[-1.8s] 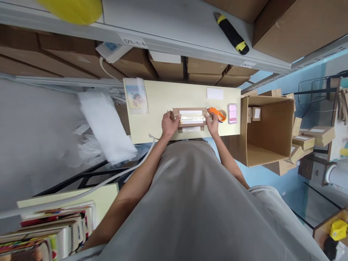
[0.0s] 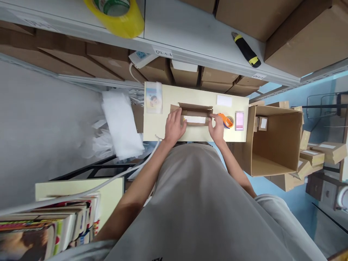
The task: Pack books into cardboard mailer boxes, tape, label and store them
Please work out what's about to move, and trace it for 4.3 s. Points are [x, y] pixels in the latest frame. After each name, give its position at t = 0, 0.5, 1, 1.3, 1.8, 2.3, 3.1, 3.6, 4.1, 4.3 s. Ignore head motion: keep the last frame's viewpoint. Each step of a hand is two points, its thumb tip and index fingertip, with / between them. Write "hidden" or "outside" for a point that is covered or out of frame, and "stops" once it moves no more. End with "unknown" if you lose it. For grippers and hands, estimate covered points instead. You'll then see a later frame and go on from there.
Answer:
small cardboard mailer box: [195, 116] [193, 116] [192, 116] [192, 118] [184, 114] [185, 115] [193, 117] stops
foam-wrapped book: [154, 98] [154, 98] [154, 98] [154, 98] [153, 95] [160, 99] [187, 114] [198, 116] [194, 119] [193, 116]
left hand: [186, 121]/[181, 110] [186, 128]/[188, 125] [182, 126]/[186, 127] [180, 123]/[183, 118] [161, 99]/[148, 101] [155, 104]/[153, 103] [182, 114]/[181, 114] [191, 115]/[196, 115] [194, 116]/[196, 114] [182, 115]/[182, 105]
right hand: [207, 119]/[207, 115] [206, 113]/[202, 108] [205, 109]/[203, 111] [204, 110]/[201, 111] [188, 122]/[187, 122] [185, 120]/[185, 120] [195, 117]/[196, 113] [205, 118]/[199, 113] [200, 116]/[197, 119] [207, 114]/[203, 109]

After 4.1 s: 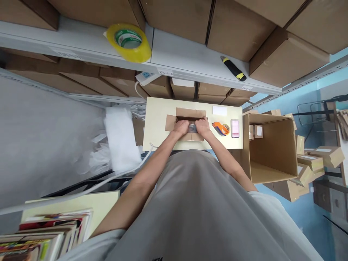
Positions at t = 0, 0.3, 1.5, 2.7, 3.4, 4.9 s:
small cardboard mailer box: [190, 125] [191, 124] [190, 122] [198, 128] [145, 121] [193, 124]
left hand: [192, 124]/[194, 123] [180, 124]/[181, 115] [182, 130]/[177, 117] [185, 132]/[189, 128] [131, 125]/[131, 118] [182, 125]/[181, 121]
right hand: [197, 124]/[195, 127] [203, 122]/[200, 118] [202, 130]/[204, 124] [210, 128]/[209, 128] [160, 119]/[160, 116] [218, 130]/[218, 129]

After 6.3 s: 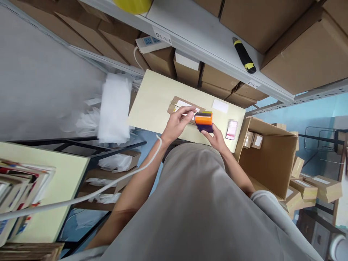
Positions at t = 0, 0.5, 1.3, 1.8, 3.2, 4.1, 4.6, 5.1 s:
small cardboard mailer box: [185, 109] [185, 109] [185, 109] [185, 109] [189, 116] [191, 116] [192, 118] [188, 116]
orange and blue tape dispenser: [204, 121] [200, 128] [198, 117] [191, 110] [214, 121] [214, 125] [216, 125] [217, 126]
left hand: [194, 114]/[197, 110] [199, 118]/[195, 119] [159, 102]/[158, 104] [162, 101]/[163, 103] [187, 104]/[187, 101] [187, 104]/[187, 102] [186, 106]/[184, 101] [190, 116]/[175, 104]
right hand: [201, 130]/[200, 124] [199, 137]/[201, 134] [196, 121]/[207, 127] [187, 112]/[200, 119] [208, 122]/[214, 127] [207, 127]/[211, 128] [214, 129]/[217, 128] [196, 117]/[202, 122]

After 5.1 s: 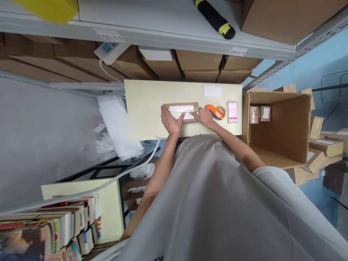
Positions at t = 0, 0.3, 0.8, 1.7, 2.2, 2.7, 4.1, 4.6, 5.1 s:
small cardboard mailer box: [181, 112] [181, 112] [178, 109] [166, 105] stops
orange and blue tape dispenser: [215, 112] [215, 112] [215, 112] [205, 118] [199, 141] [204, 151] [205, 149] [203, 142] [206, 123]
left hand: [184, 112]/[164, 104] [167, 111]/[162, 108] [165, 124]/[164, 120] [191, 132]/[189, 129] [199, 151]/[197, 148] [197, 157]/[196, 153] [194, 154]/[198, 150] [193, 142]/[193, 143] [175, 126]/[176, 127]
right hand: [189, 111]/[198, 114] [198, 110]/[199, 112] [197, 120]/[195, 121] [204, 123]/[204, 121] [198, 149]/[196, 147] [209, 156]/[208, 153] [208, 156]/[213, 155] [208, 149]/[211, 147] [208, 130]/[212, 128]

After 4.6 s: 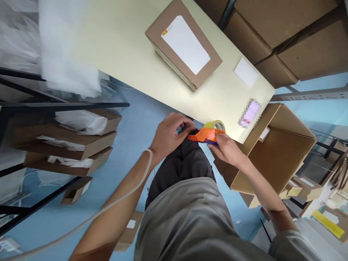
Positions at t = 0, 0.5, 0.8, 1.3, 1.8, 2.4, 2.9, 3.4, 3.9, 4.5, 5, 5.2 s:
small cardboard mailer box: [184, 45] [184, 45] [184, 45] [184, 45] [183, 37] [197, 45] [199, 49] [201, 54] [203, 55] [203, 55] [204, 55] [199, 52]
orange and blue tape dispenser: [208, 134] [217, 110] [216, 106] [213, 108] [215, 109] [205, 111] [204, 112] [205, 111] [230, 121] [236, 95] [216, 95] [201, 89]
left hand: [195, 126]/[193, 127] [177, 87]/[175, 90] [178, 79]/[175, 83] [180, 74]/[179, 68] [202, 70]/[195, 61] [198, 65]/[189, 57] [201, 67]/[189, 57] [200, 70]/[191, 60] [201, 73]/[192, 63] [202, 72]/[195, 62] [198, 54]/[195, 28] [218, 58]/[208, 35]
right hand: [206, 146]/[210, 145] [215, 120]/[219, 121] [213, 114]/[217, 115] [211, 116]/[212, 116] [211, 117]/[212, 116] [202, 119]/[203, 118] [200, 119]/[201, 118] [199, 119]/[202, 116] [224, 127]/[227, 124] [230, 102]/[232, 100] [215, 104]/[212, 99] [197, 97]/[193, 97]

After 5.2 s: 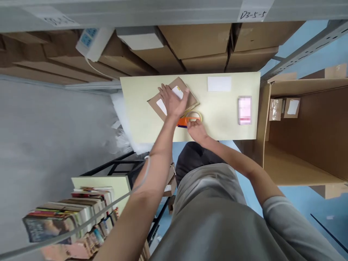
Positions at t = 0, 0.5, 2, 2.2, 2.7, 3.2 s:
small cardboard mailer box: [173, 100] [171, 101] [170, 108] [169, 109] [170, 112] [172, 113]
orange and blue tape dispenser: [189, 120] [214, 124] [205, 101] [205, 105] [211, 103] [217, 109]
left hand: [187, 92]/[174, 81] [195, 100]/[180, 80] [189, 121]/[190, 106] [190, 120]/[190, 104] [191, 123]/[191, 109] [192, 127]/[193, 112]
right hand: [191, 125]/[191, 125] [217, 130]/[215, 125] [202, 106]/[207, 103] [201, 109]/[208, 107] [207, 105]/[213, 106] [213, 112]/[218, 109]

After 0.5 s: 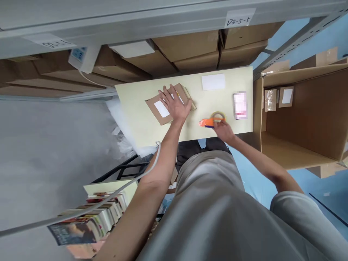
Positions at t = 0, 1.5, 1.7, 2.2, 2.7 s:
small cardboard mailer box: [169, 104] [169, 110] [168, 111] [169, 113] [171, 115]
orange and blue tape dispenser: [212, 121] [201, 100] [202, 104] [207, 102] [213, 107]
left hand: [192, 99]/[175, 82] [188, 120]/[187, 106] [189, 119]/[187, 104] [191, 122]/[189, 109] [192, 126]/[191, 112]
right hand: [216, 126]/[213, 121] [199, 105]/[203, 101] [199, 108]/[205, 106] [203, 104]/[209, 104] [210, 110]/[214, 106]

